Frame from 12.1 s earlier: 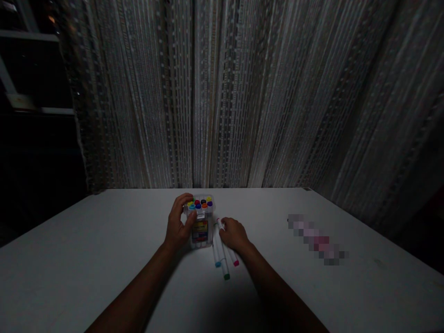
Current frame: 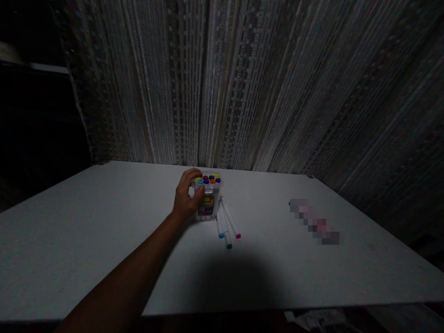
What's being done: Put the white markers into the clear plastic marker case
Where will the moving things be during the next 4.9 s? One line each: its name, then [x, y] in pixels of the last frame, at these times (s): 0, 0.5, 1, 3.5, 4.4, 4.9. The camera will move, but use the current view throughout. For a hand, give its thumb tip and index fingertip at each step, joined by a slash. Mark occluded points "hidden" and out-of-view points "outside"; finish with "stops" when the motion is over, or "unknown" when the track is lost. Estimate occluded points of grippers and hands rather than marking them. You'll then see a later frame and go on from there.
left hand: [203, 186]/[203, 176] [203, 186]/[203, 176] [182, 172]/[186, 175] unknown

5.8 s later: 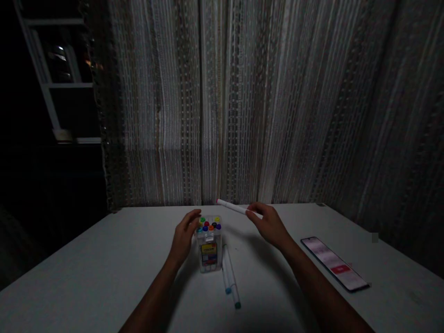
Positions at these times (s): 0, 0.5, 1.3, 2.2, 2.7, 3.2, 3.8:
white marker with pink cap: [239, 209] [215, 213] [211, 219] [208, 225] stops
left hand: [196, 218]/[200, 213] [204, 226]/[205, 220] [197, 223]/[205, 222] [197, 226]/[204, 223] [206, 228]/[210, 225] [202, 233]/[208, 226] [201, 233]/[208, 226]
right hand: [246, 212]/[245, 216] [216, 207]/[217, 206] [209, 214]/[207, 217] [220, 218]/[212, 215] [227, 231]/[217, 237] [226, 236]/[217, 243] [225, 236]/[217, 243]

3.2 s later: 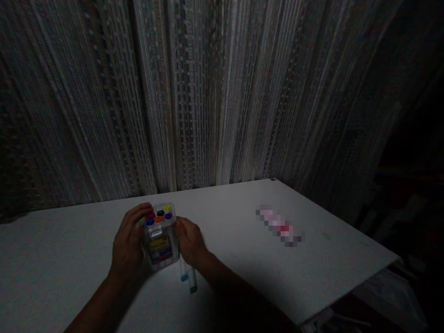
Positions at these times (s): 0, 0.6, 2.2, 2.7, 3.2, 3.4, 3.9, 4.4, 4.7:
white marker with green cap: [191, 277] [191, 277] [191, 277] [193, 269] [194, 262] [194, 261] [189, 216] [191, 206] [177, 186]
left hand: [139, 223]/[152, 212] [139, 222]/[152, 213] [139, 222]/[151, 212] [138, 221]/[152, 210] [139, 220]/[149, 205] [140, 220]/[151, 207] [140, 220]/[150, 208] [95, 150]/[89, 158] [120, 219]/[97, 231]
right hand: [176, 220]/[167, 230] [176, 219]/[167, 229] [182, 226]/[178, 233] unknown

